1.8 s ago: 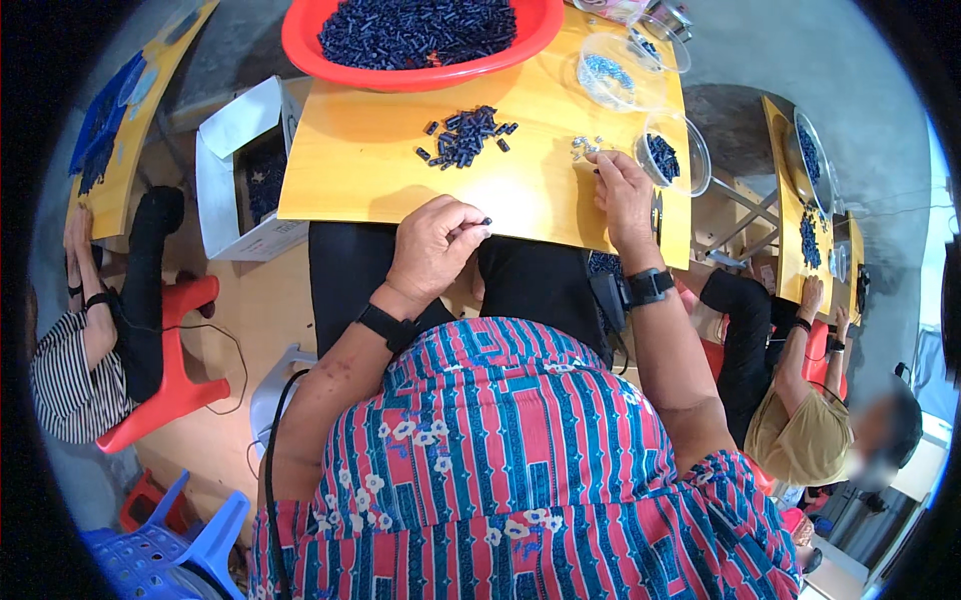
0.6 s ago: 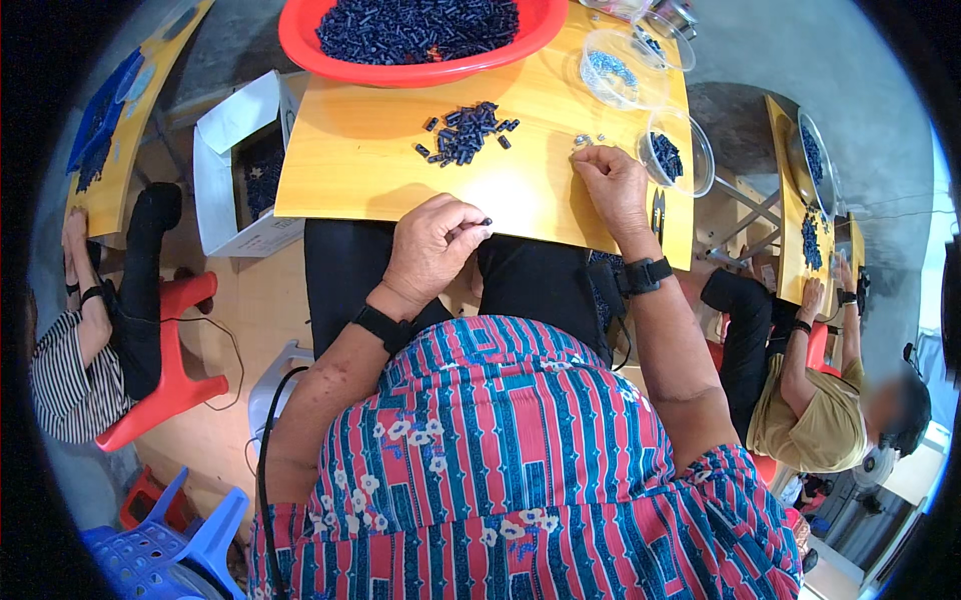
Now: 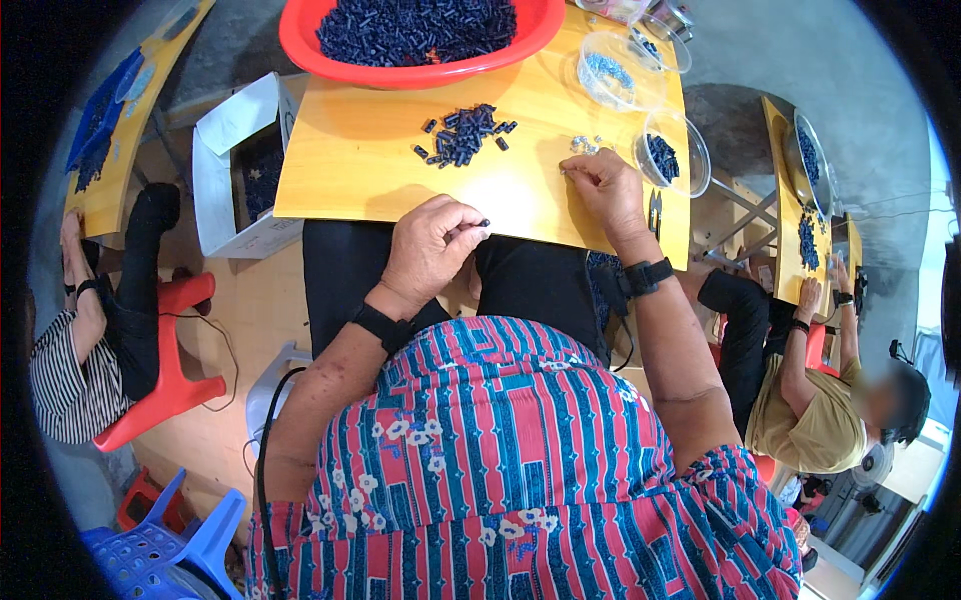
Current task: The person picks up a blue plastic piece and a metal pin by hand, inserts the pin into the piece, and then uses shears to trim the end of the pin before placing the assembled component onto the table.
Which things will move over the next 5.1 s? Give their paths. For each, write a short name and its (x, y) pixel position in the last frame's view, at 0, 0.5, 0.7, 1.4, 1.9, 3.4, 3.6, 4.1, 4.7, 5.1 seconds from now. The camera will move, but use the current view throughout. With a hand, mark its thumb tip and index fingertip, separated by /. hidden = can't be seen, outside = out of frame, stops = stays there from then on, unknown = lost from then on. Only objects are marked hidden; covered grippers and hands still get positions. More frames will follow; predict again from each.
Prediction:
tiny silver metal pin: (562, 168) (558, 170) (561, 170) (495, 207) (491, 214) hidden hidden hidden hidden hidden
right hand: (572, 171)/(569, 162) (574, 180)/(568, 176) (570, 176)/(566, 174) (511, 209)/(509, 200) (508, 217)/(505, 210) (533, 207)/(520, 190) (532, 197)/(519, 186) (528, 206)/(509, 185) (533, 195)/(518, 200) (539, 179)/(528, 192)

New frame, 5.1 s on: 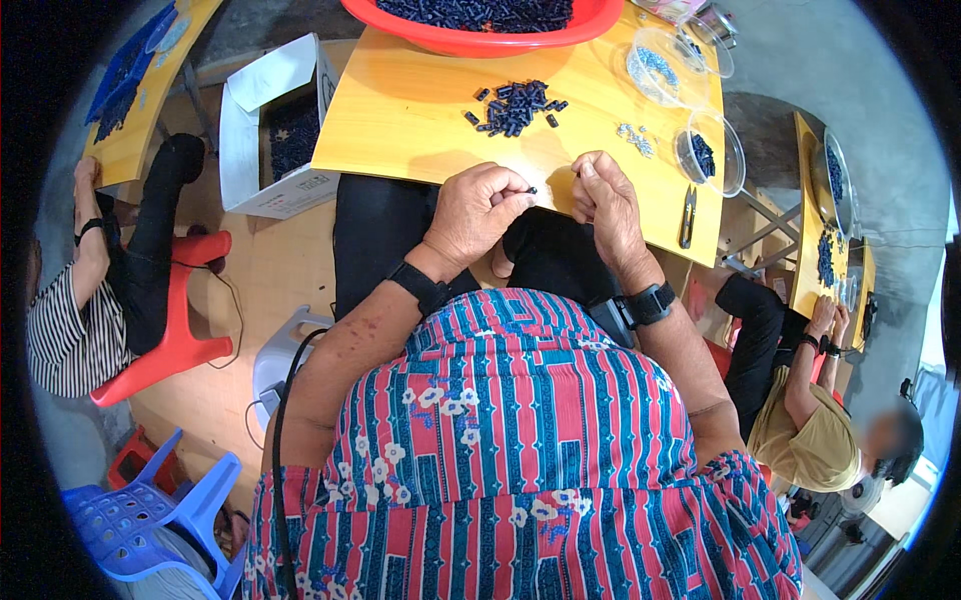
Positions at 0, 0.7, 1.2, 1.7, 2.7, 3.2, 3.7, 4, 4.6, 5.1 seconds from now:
small dark blue plastic piece: hidden (566, 177) (561, 182) (556, 184) (545, 185) (541, 190) (538, 190) (537, 188) (537, 183) (526, 189)
right hand: (586, 160)/(573, 171) (571, 173)/(550, 166) (567, 180)/(553, 174) (562, 185)/(549, 172) (555, 182)/(547, 164) (550, 184)/(541, 170) (543, 188)/(538, 176) (544, 192)/(528, 180) (543, 190)/(537, 176) (521, 210)/(527, 179)

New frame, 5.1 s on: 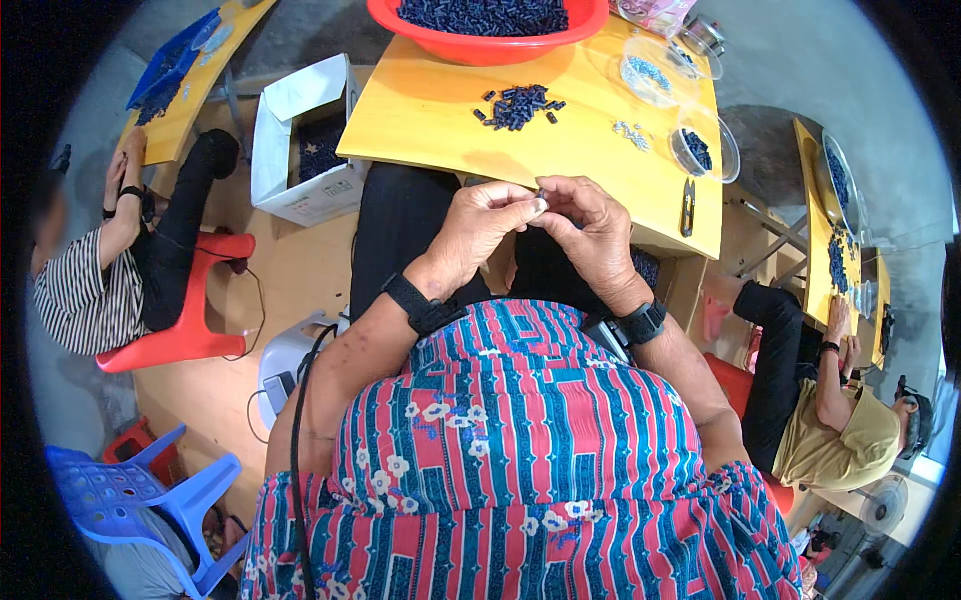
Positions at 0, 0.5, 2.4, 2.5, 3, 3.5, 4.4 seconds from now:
small dark blue plastic piece: (539, 196) (548, 214) (553, 226) (556, 221) (713, 149) hidden hidden
small dark blue plastic piece: (541, 195) (550, 211) (556, 224) (557, 220) (716, 148) hidden hidden
left hand: (538, 206)/(544, 208) (562, 233)/(556, 183) (572, 248)/(563, 209) (572, 243)/(565, 204) (528, 231)/(542, 186) (536, 246)/(549, 227) (520, 212)/(522, 180)
right hand: (536, 217)/(542, 185) (548, 232)/(551, 197) (550, 241)/(552, 210) (553, 236)/(552, 206) (708, 155)/(720, 140) (578, 138)/(579, 125) (545, 188)/(547, 179)

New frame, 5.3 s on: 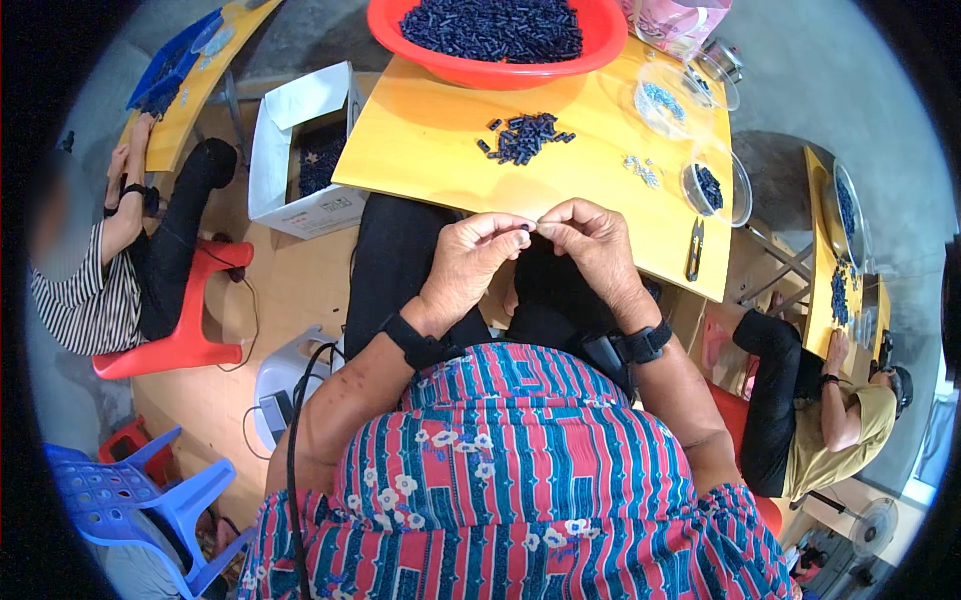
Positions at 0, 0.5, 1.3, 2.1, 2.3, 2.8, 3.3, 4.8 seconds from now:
small dark blue plastic piece: (526, 228) (527, 241) (534, 253) (535, 252) (536, 252) (538, 253) (545, 245) (542, 241)
tiny silver metal pin: hidden hidden hidden (621, 192) (621, 190) (609, 195) (595, 201) (543, 234)
left hand: (525, 238)/(533, 228) (524, 253)/(532, 240) (530, 264)/(538, 255) (530, 265)/(539, 253) (533, 265)/(542, 254) (532, 263)/(543, 253) (540, 257)/(549, 245) (538, 253)/(540, 248)
right hand: (540, 228)/(538, 227) (567, 182)/(572, 181) (640, 181)/(641, 176) (633, 196)/(631, 194) (629, 196)/(629, 188) (627, 193)/(616, 179) (597, 201)/(590, 188) (551, 236)/(550, 215)

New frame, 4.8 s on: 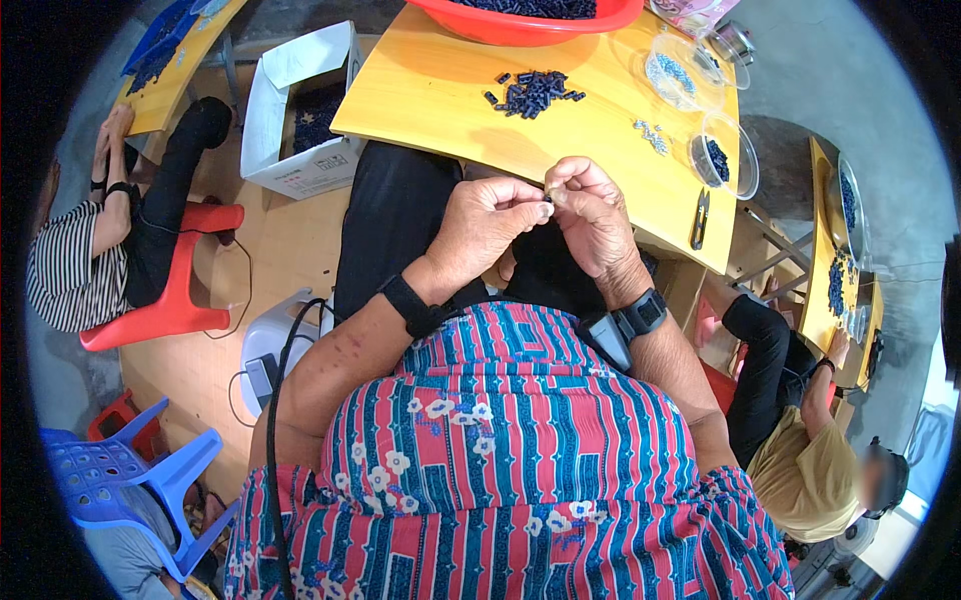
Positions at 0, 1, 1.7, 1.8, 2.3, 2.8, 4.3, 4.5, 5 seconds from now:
small dark blue plastic piece: (547, 199) hidden (529, 192) (529, 192) (527, 191) (531, 188) (538, 198) stops
small dark blue plastic piece: hidden hidden (521, 119) (524, 121) (540, 150) hidden (546, 191) stops
left hand: (542, 211)/(544, 207) (530, 208)/(535, 210) (526, 202)/(528, 196) (527, 201)/(527, 197) (525, 201)/(527, 195) (527, 200)/(532, 191) (534, 207)/(535, 198) stops
right hand: (557, 194)/(557, 173) (541, 215)/(534, 196) (539, 124)/(530, 118) (539, 126)/(532, 117) (550, 154)/(546, 144) (544, 191)/(541, 181) (555, 186)/(544, 184) stops

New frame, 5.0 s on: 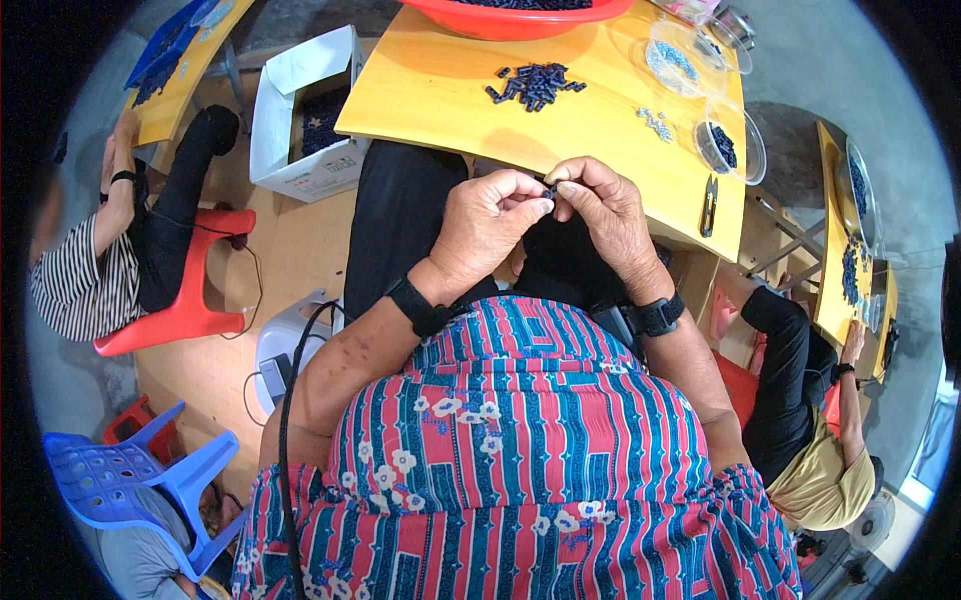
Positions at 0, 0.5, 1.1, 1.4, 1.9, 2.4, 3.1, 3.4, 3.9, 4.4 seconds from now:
small dark blue plastic piece: (547, 195) (549, 197) (543, 200) (548, 194) (567, 180) (567, 184) hidden hidden hidden hidden
small dark blue plastic piece: (553, 189) (554, 190) (546, 199) (551, 194) (570, 180) (571, 184) hidden hidden hidden hidden
left hand: (543, 206)/(543, 198) (545, 209)/(545, 202) (541, 211)/(541, 210) (543, 203)/(543, 199) (564, 186)/(565, 179) (562, 186)/(555, 182) (564, 214)/(561, 208) (562, 221)/(561, 213) (563, 217)/(561, 212) (563, 230)/(563, 226)
right hand: (561, 188)/(552, 184) (561, 188)/(554, 183) (559, 203)/(544, 189) (560, 203)/(547, 181) (582, 186)/(572, 170) (578, 188)/(574, 182) (569, 209)/(579, 211) (576, 226)/(582, 223) (570, 215)/(576, 218) (572, 228)/(581, 230)

